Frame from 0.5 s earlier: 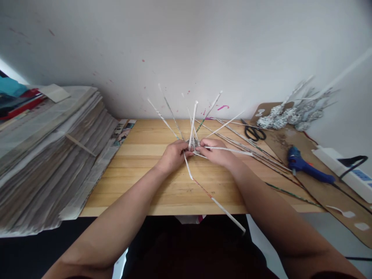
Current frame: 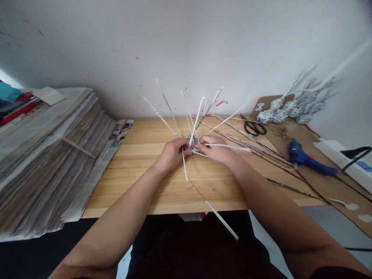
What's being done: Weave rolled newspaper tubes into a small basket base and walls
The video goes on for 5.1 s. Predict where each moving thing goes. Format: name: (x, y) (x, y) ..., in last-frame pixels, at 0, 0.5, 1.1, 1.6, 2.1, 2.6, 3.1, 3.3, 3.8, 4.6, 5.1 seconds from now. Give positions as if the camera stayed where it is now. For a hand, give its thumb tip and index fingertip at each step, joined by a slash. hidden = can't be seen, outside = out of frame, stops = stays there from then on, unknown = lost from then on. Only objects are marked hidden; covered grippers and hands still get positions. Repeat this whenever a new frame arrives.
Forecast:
partly woven newspaper-tube basket with long spokes: (194, 144) (192, 143) (192, 141) (189, 140) (192, 142) (190, 141) stops
left hand: (191, 152)/(190, 150) (190, 149)/(189, 149) (193, 148)/(189, 148) (188, 143)/(187, 144) (196, 150)/(194, 151) (192, 145)/(189, 147) (190, 146)/(189, 145) (190, 147)/(189, 146) (189, 148)/(187, 147) (182, 150)/(193, 139) (193, 147)/(189, 147)
right hand: (196, 146)/(201, 149) (196, 145)/(202, 149) (203, 137)/(213, 149) (201, 146)/(193, 142) (190, 144)/(190, 145) (192, 150)/(194, 148) (195, 149)/(191, 139) (197, 145)/(194, 145) (194, 150)/(192, 147) (192, 147)/(194, 148) (195, 146)/(195, 148)

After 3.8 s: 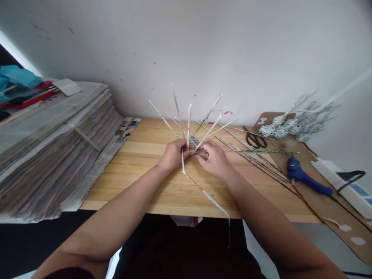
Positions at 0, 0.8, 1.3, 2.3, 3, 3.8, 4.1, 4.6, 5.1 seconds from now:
left hand: (192, 153)/(190, 151) (186, 153)/(198, 144) (196, 152)/(192, 151) (196, 154)/(195, 153) (192, 145)/(190, 145) (198, 153)/(196, 155) (197, 155)/(196, 156) stops
right hand: (197, 154)/(195, 151) (195, 151)/(197, 152) (198, 151)/(198, 153) (198, 148)/(199, 147) (203, 144)/(201, 139) (209, 142)/(209, 141) (210, 141)/(211, 141) (207, 147)/(206, 144) (209, 145)/(200, 141)

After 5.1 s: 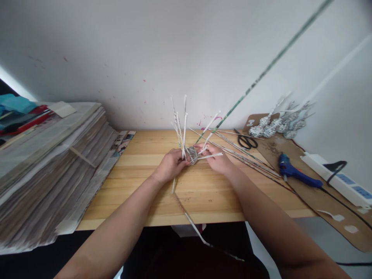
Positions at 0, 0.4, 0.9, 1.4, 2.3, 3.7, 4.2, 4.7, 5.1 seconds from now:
right hand: (202, 151)/(193, 147) (200, 150)/(197, 147) (201, 150)/(199, 149) (201, 150)/(199, 150) (200, 149)/(198, 154) (196, 152)/(195, 155) (193, 160)/(189, 156) (199, 152)/(196, 152) (201, 155)/(196, 154)

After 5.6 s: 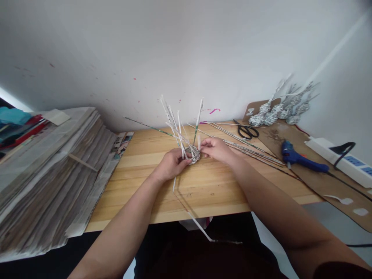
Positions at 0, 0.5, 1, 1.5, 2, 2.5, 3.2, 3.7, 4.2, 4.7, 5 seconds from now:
left hand: (191, 160)/(193, 159) (193, 160)/(194, 157) (194, 161)/(195, 158) (190, 155)/(190, 152) (189, 157)/(189, 155) (188, 152)/(189, 153) (187, 152)/(187, 154) (181, 144)/(188, 145) (186, 153)/(187, 154) (183, 152)/(184, 154) (185, 155)/(185, 157)
right hand: (198, 149)/(198, 150) (194, 153)/(196, 150) (196, 152)/(196, 150) (199, 152)/(198, 151) (191, 159)/(193, 158) (191, 157)/(192, 155) (191, 152)/(194, 152) (193, 152)/(196, 154) (194, 153)/(196, 154) (193, 154)/(193, 156) (194, 155)/(194, 157)

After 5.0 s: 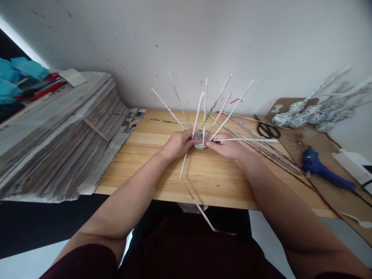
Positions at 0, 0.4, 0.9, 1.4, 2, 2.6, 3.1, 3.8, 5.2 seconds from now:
left hand: (197, 142)/(196, 144) (196, 140)/(202, 138) (201, 148)/(199, 145) (202, 137)/(199, 140) (201, 140)/(202, 144) (205, 149)/(200, 148) (200, 146)/(199, 145) (199, 148)/(201, 147) (203, 144)/(202, 144)
right hand: (206, 143)/(205, 146) (205, 144)/(204, 146) (206, 143)/(205, 146) (206, 144)/(204, 141) (241, 131)/(231, 130) (214, 69)/(214, 76) unknown

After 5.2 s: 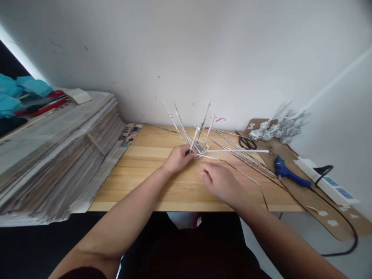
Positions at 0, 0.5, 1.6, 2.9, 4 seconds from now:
left hand: (198, 155)/(197, 155) (196, 156)/(198, 159) (197, 152)/(193, 155) (195, 155)/(192, 159) (194, 154)/(189, 154)
right hand: (204, 172)/(199, 170) (200, 153)/(195, 149) (206, 151)/(207, 139) (197, 151)/(191, 150) (203, 149)/(202, 145)

